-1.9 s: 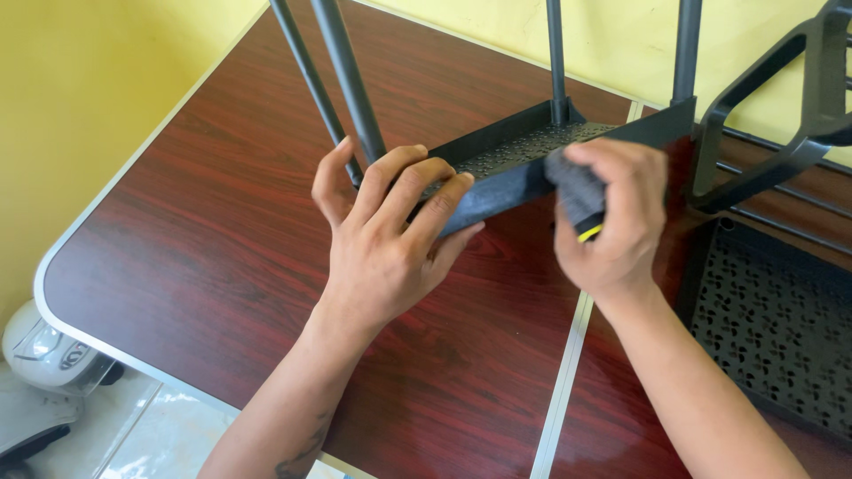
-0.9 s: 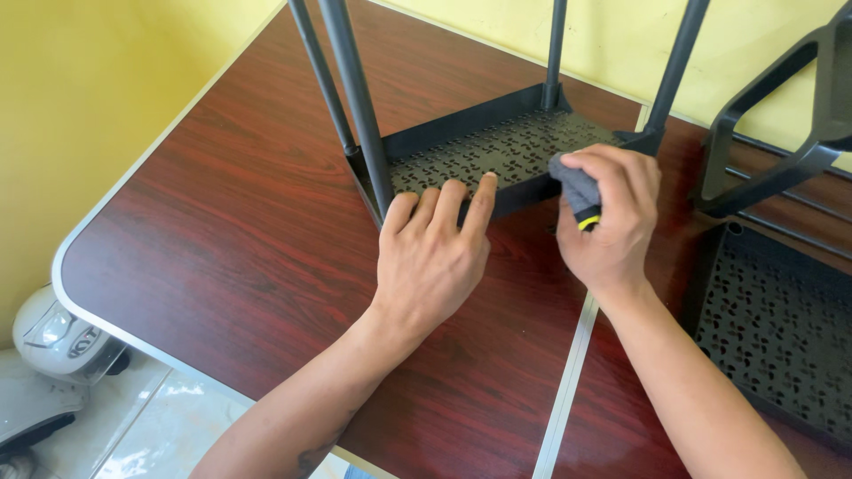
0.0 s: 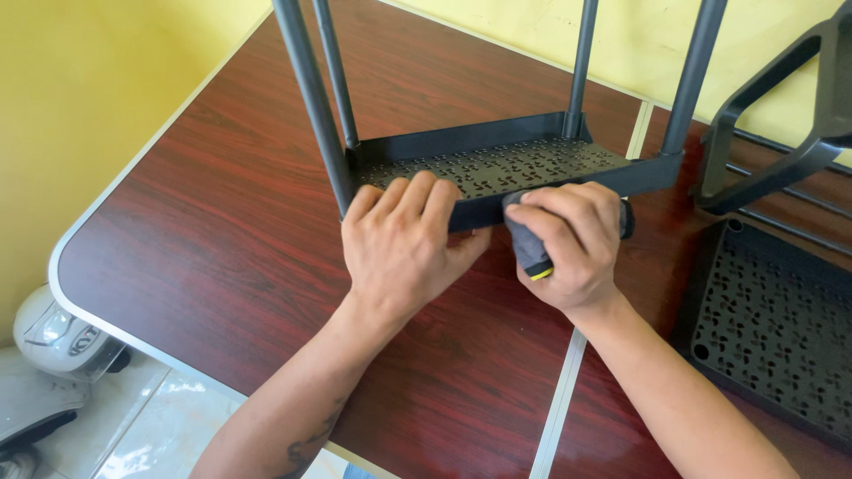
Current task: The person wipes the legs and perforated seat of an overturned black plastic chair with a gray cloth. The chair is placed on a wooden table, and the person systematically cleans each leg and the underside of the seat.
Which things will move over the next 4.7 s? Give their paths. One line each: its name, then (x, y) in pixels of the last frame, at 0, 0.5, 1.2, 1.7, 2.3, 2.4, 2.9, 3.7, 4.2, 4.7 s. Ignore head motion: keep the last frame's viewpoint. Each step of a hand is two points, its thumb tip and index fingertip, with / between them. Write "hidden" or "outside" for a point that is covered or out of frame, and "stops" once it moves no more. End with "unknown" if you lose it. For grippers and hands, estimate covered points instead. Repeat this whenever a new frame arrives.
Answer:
black perforated plastic chair with four legs: (493, 168) (477, 160) (487, 158) (517, 147) (514, 145) (516, 148) (506, 148) (501, 154) stops
gray cloth with yellow trim: (530, 242) (606, 193) (559, 222) (632, 195) (650, 184) (598, 206) (650, 176) (582, 206) (569, 220) (651, 188)
left hand: (475, 215)/(447, 209) (466, 199)/(421, 196) (474, 206)/(438, 191) (491, 204)/(452, 193) (487, 203)/(447, 197) (489, 205)/(452, 198) (485, 202)/(452, 179) (483, 204)/(471, 165) (487, 211)/(496, 163) (478, 204)/(477, 162)
right hand: (513, 215)/(518, 211) (596, 171)/(602, 163) (552, 202)/(555, 191) (619, 164)/(629, 156) (636, 167)/(639, 154) (594, 178)/(595, 171) (644, 165)/(635, 149) (565, 172)/(566, 175) (559, 190)/(561, 196) (649, 155)/(641, 158)

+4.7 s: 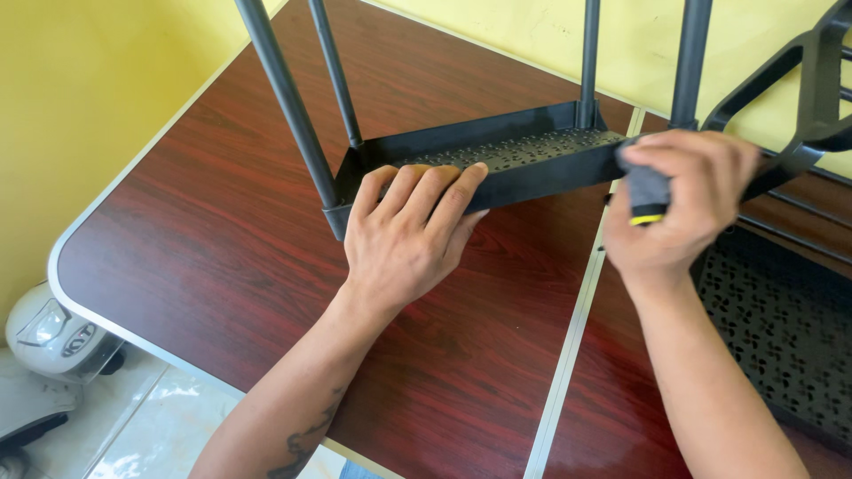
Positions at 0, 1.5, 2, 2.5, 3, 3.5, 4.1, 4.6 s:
black perforated plastic chair with four legs: (503, 154) (436, 158) (436, 156) (431, 157) (422, 159) (440, 137) (427, 145) (464, 197)
gray cloth with yellow trim: (647, 189) (625, 194) (626, 199) (604, 217) (595, 216) (631, 163) (576, 226) (590, 190)
left hand: (479, 202)/(479, 161) (524, 251)/(531, 202) (528, 242)/(535, 214) (544, 238)/(538, 215) (541, 241)/(525, 225) (541, 249)/(537, 227) (518, 264)/(494, 238) (547, 326)/(571, 274)
right hand: (645, 157)/(637, 159) (573, 184)/(578, 166) (580, 189)/(573, 171) (555, 206)/(547, 186) (553, 219)/(545, 205) (572, 212)/(642, 107) (563, 252)/(538, 195) (598, 191)/(580, 165)

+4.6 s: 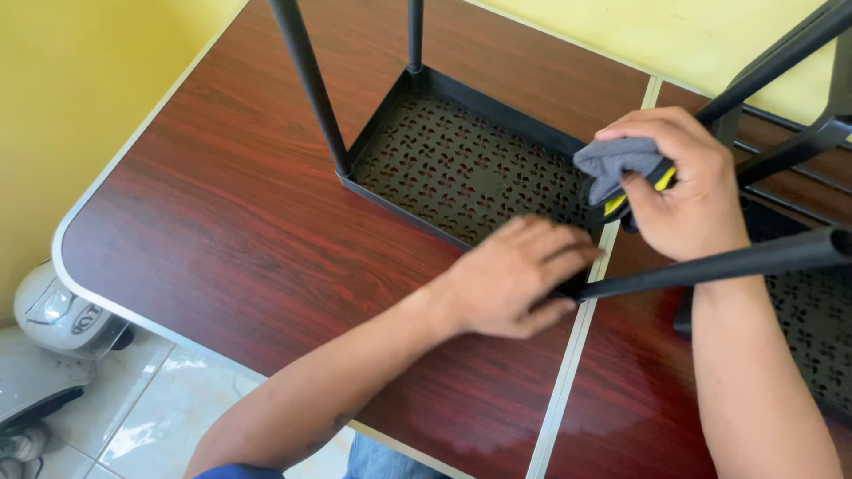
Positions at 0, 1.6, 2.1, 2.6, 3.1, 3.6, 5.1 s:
black perforated plastic chair with four legs: (485, 180) (500, 195) (500, 195) (500, 195) (500, 195) (495, 182) (495, 182)
gray cloth with yellow trim: (623, 170) (713, 378) (713, 378) (713, 378) (637, 315) (836, 255) (835, 231)
right hand: (622, 170)/(606, 143) (696, 322)/(726, 244) (708, 309)/(712, 278) (761, 297)/(769, 261) (637, 342)/(659, 273) (790, 257)/outside (770, 217)/outside

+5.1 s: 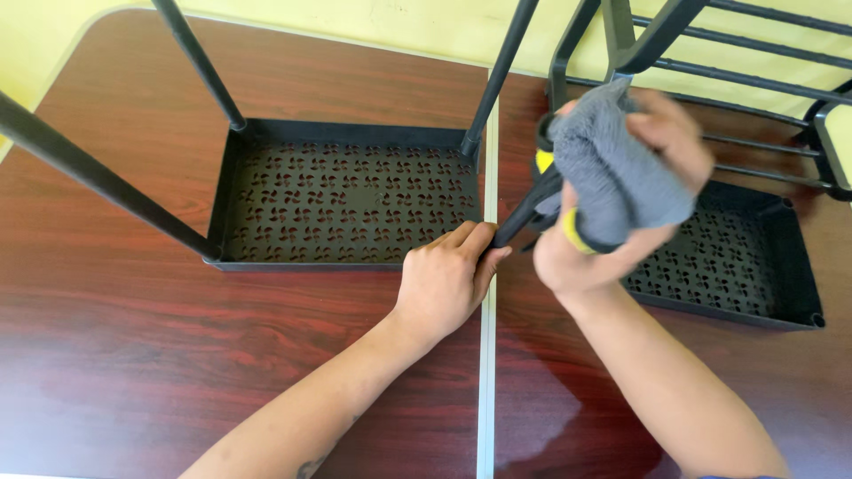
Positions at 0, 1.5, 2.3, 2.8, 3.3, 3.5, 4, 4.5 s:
black perforated plastic chair with four legs: (359, 197) (362, 195) (360, 194) (357, 191) (353, 180) (369, 166) (394, 154) (399, 150)
gray cloth with yellow trim: (610, 170) (611, 142) (597, 160) (591, 144) (500, 191) (561, 170) (467, 213) (449, 235)
left hand: (507, 249)/(487, 243) (508, 251)/(487, 245) (504, 249)/(486, 238) (492, 240)/(480, 230) (476, 242)/(461, 228) (481, 252)/(459, 242) (449, 263)/(432, 257) (437, 267)/(423, 249)
right hand: (567, 171)/(616, 129) (664, 94)/(567, 184) (637, 165)/(546, 193) (562, 177)/(598, 127) (522, 187)/(502, 162) (613, 186)/(515, 188) (513, 173)/(452, 185) (467, 245)/(436, 236)

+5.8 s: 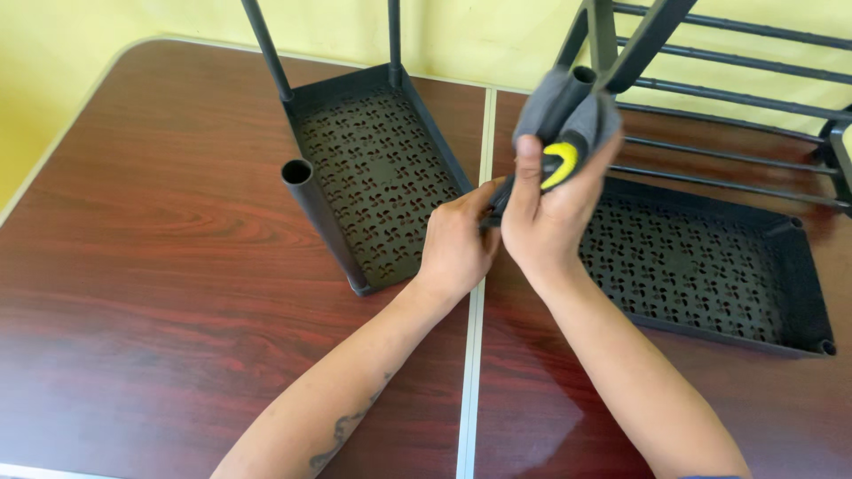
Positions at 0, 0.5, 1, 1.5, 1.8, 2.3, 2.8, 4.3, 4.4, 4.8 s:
black perforated plastic chair with four legs: (381, 174) (378, 177) (375, 178) (375, 175) (373, 174) (374, 173) (375, 172) (345, 184) stops
gray cloth with yellow trim: (567, 128) (536, 167) (539, 168) (584, 113) (548, 140) (589, 100) (520, 151) (651, 170) (640, 174) (398, 190)
left hand: (500, 221)/(504, 182) (514, 210)/(509, 193) (513, 208)/(511, 185) (510, 216)/(503, 201) (512, 220)/(503, 209) (514, 217)/(502, 213) (496, 222)/(494, 206) outside outside (381, 301)/(338, 209)
right hand: (526, 148)/(587, 108) (503, 176)/(514, 142) (512, 182)/(528, 145) (510, 128)/(533, 120) (518, 164)/(520, 149) (540, 143)/(549, 147) (479, 171)/(500, 163) (596, 183)/(626, 145) (603, 189)/(645, 146) (420, 203)/(387, 171)

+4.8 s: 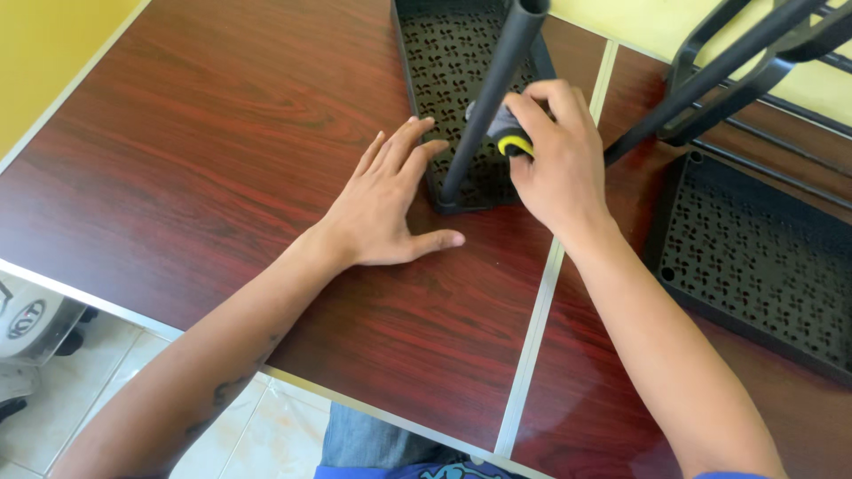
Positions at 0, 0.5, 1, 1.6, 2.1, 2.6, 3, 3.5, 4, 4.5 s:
black perforated plastic chair with four legs: (477, 85) (473, 80) (462, 74) (468, 77) (472, 77) (479, 106) (475, 115) (462, 109) (452, 75) (448, 62)
gray cloth with yellow trim: (506, 128) (487, 183) (447, 130) (467, 131) (457, 176) (505, 237) (670, 206) (529, 164) (521, 154) (491, 163)
left hand: (458, 237)/(437, 134) (451, 206)/(428, 102) (453, 206)/(424, 90) (453, 218)/(414, 85) (449, 212)/(409, 85) (416, 208)/(415, 137) (370, 109)/(346, 41) (357, 124)/(330, 97) (401, 129)/(367, 78) (394, 112)/(367, 71)
right hand: (522, 148)/(504, 102) (505, 193)/(470, 178) (454, 139)/(438, 111) (466, 150)/(468, 135) (461, 190)/(444, 173) (498, 252)/(469, 237) (654, 229)/(623, 195) (527, 175)/(511, 141) (521, 168)/(500, 133) (456, 196)/(445, 170)

